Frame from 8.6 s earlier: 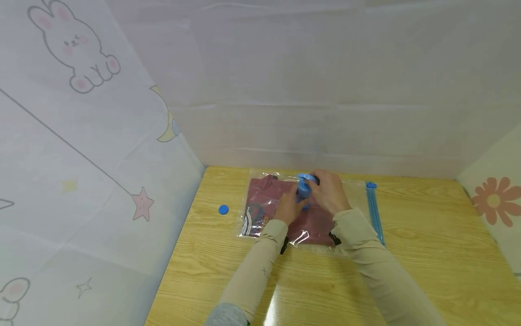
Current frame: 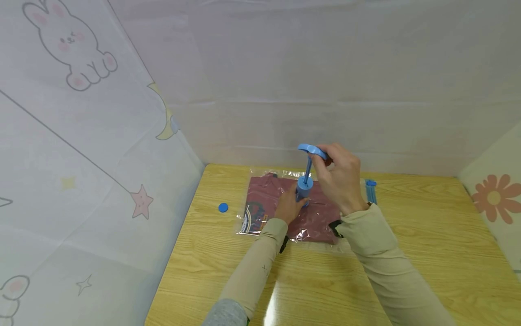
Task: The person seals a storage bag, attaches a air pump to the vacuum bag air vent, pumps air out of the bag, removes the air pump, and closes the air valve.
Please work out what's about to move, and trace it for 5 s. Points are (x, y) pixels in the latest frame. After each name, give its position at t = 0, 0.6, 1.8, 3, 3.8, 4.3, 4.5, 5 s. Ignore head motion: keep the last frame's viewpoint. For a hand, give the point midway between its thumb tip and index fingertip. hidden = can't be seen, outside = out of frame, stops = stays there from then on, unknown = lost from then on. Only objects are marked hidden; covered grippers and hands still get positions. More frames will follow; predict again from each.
right hand: (319, 153) (319, 151) (313, 171) (313, 180) (314, 180) (314, 174) (315, 169) (318, 158)

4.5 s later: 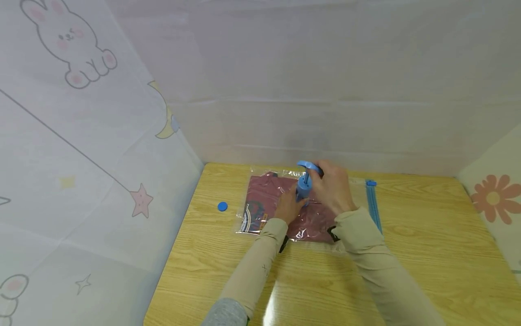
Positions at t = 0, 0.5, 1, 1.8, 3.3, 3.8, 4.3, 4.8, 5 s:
right hand: (315, 169) (319, 158) (321, 154) (322, 154) (317, 160) (313, 177) stops

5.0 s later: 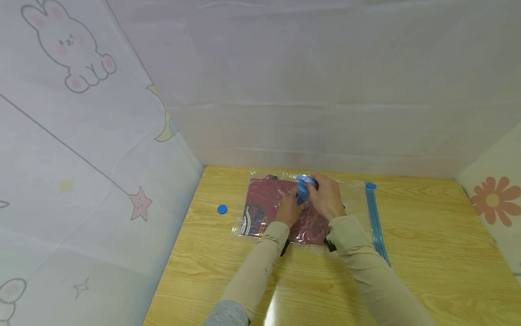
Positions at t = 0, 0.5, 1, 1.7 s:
right hand: (312, 181) (314, 174) (317, 161) (318, 154)

